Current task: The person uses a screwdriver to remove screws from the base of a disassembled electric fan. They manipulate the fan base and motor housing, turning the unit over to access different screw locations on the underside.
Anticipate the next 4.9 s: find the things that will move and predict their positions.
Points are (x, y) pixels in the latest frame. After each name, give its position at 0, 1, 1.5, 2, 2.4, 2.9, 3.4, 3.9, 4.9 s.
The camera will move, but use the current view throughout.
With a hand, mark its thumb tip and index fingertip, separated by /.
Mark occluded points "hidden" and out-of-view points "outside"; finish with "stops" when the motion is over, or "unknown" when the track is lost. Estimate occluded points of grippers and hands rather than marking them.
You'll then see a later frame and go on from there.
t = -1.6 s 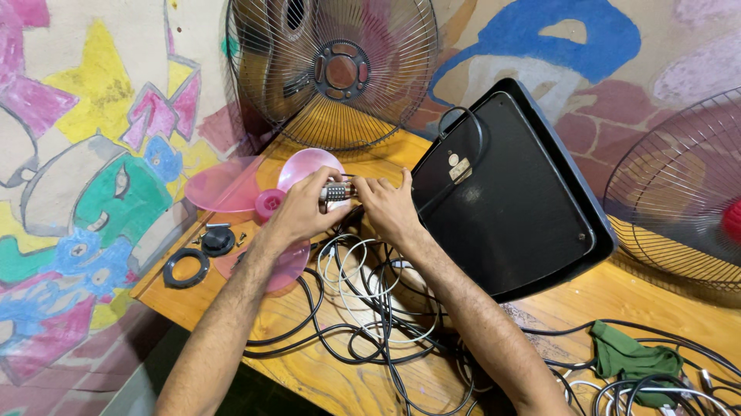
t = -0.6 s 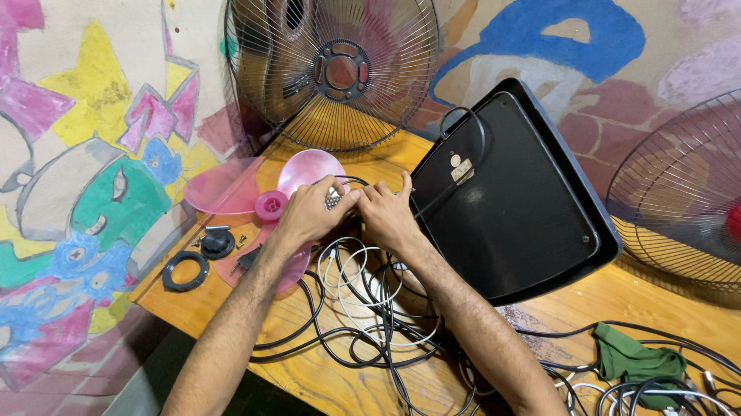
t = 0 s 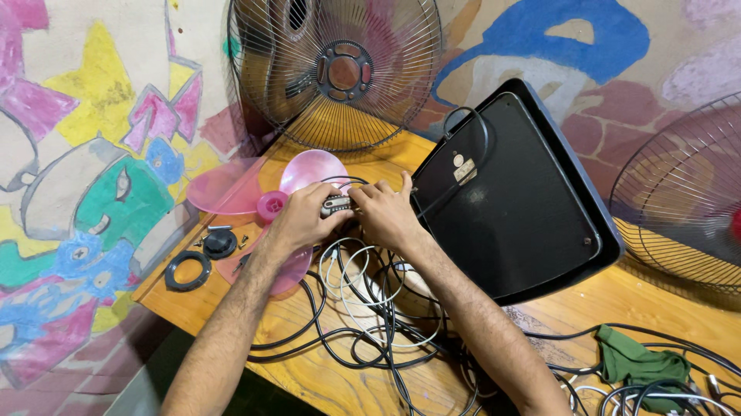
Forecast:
screwdriver with red and white handle: (350, 201) (355, 191) (352, 191) (352, 183) (358, 186) (356, 181) (335, 171) (267, 156) (187, 214)
left hand: (350, 215)/(339, 194) (346, 204)/(336, 185) (345, 176)/(335, 186) (342, 195)/(334, 176) (339, 183)/(328, 184) (333, 176)/(326, 180) (307, 165)/(300, 171) (231, 157)/(228, 162) (150, 229)/(144, 228)
right hand: (362, 215)/(352, 190) (363, 201)/(360, 182) (366, 195)/(358, 178) (371, 197)/(355, 169) (384, 197)/(383, 178) (424, 173)/(423, 173) (415, 175)/(421, 178) (358, 181)/(363, 181) (261, 226)/(253, 222)

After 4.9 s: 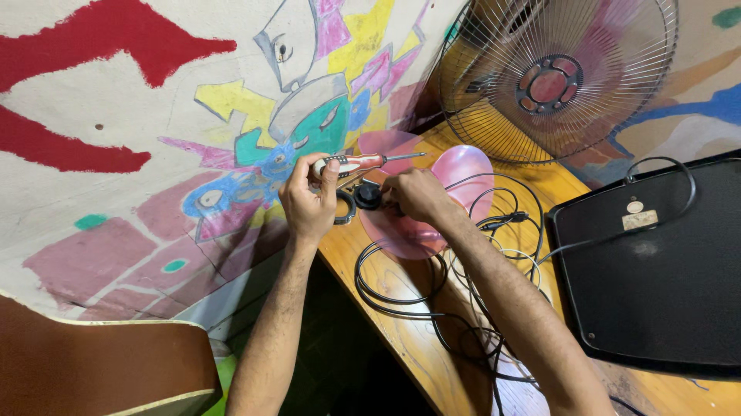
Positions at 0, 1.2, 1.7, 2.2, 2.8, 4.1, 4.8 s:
screwdriver with red and white handle: (365, 162) (578, 247) (579, 200) (574, 186) stops
small metal screw: hidden (690, 269) (662, 163) hidden hidden hidden hidden
left hand: (336, 161)/(327, 159) (527, 232)/(527, 222) (543, 219)/(547, 200) (571, 193)/(558, 184) (575, 185)/(558, 172) (563, 183)/(554, 174) (565, 188)/(564, 176)
right hand: (393, 196)/(388, 190) (684, 276)/(702, 275) (666, 248)/(688, 218) (650, 214)/(650, 178) (634, 203)/(634, 185) (620, 209)/(615, 208) (619, 207)/(613, 207)

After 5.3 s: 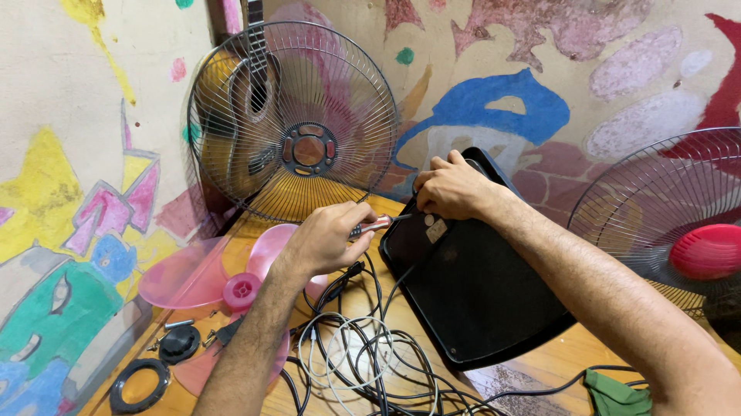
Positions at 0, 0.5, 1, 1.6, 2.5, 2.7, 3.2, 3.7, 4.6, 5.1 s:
left hand: (369, 233)/(369, 220) (364, 233)/(376, 225) (373, 231)/(371, 227) (375, 222)/(363, 228) (374, 226)/(375, 214) (377, 218)/(369, 208) (377, 234)/(359, 218) (380, 225)/(367, 200) (377, 225)/(357, 208) (375, 208)/(344, 234)
right hand: (428, 211)/(426, 213) (429, 212)/(427, 212) (435, 207)/(434, 208) (433, 212)/(430, 211) (432, 207)/(416, 207) (433, 212)/(419, 208) (427, 227)/(425, 213) (429, 227)/(426, 215) (421, 233)/(419, 210) (424, 232)/(426, 217)

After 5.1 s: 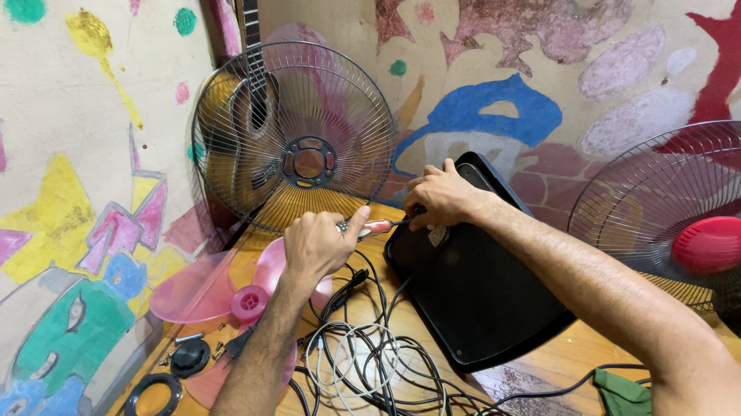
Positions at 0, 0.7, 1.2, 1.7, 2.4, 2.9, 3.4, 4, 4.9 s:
left hand: (367, 213)/(339, 239) (367, 233)/(355, 210) (374, 231)/(348, 221) (371, 236)/(350, 224) (372, 238)/(353, 226) (371, 247)/(356, 225) (376, 224)/(356, 225) (370, 231)/(358, 218) (376, 223)/(357, 220)
right hand: (418, 234)/(419, 220) (419, 229)/(417, 217) (429, 230)/(424, 219) (433, 221)/(422, 210) (430, 214)/(424, 208) (427, 205)/(423, 206) stops

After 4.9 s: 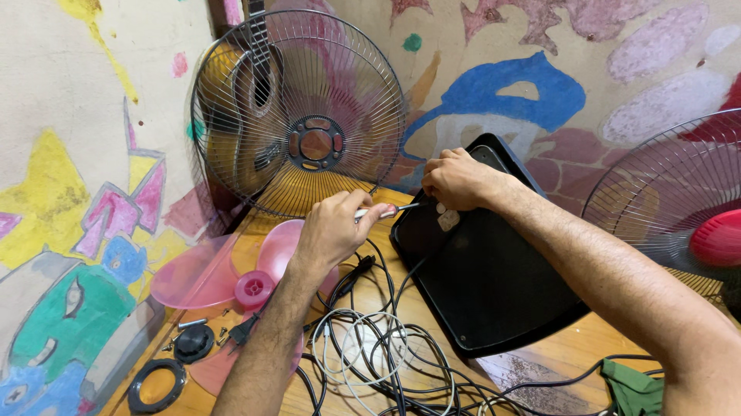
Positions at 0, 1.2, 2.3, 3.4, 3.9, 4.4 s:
screwdriver with red and white handle: (386, 210) (384, 213) (382, 213) (372, 215) (361, 202) (348, 192)
left hand: (388, 211)/(367, 207) (379, 214)/(367, 211) (379, 220)/(363, 210) (367, 199)/(355, 208) (355, 189)/(342, 197) (337, 179)/(328, 187)

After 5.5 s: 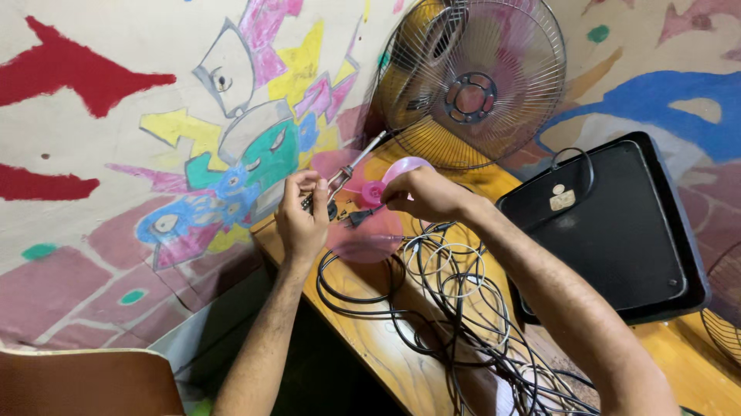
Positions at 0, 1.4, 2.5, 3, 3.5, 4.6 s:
screwdriver with red and white handle: (342, 178) (333, 201) (393, 253) (490, 260) (577, 247) (634, 268)
small metal screw: hidden hidden (458, 234) (563, 265) (666, 272) (723, 303)
left hand: (322, 181)/(313, 175) (314, 212)/(306, 206) (390, 267)/(378, 246) (479, 271)/(478, 251) (557, 259)/(559, 234) (611, 277)/(623, 256)
right hand: (393, 209)/(386, 203) (350, 200)/(350, 198) (440, 242)/(438, 238) (554, 277)/(557, 265) (639, 293)/(682, 254) (666, 301)/(688, 272)

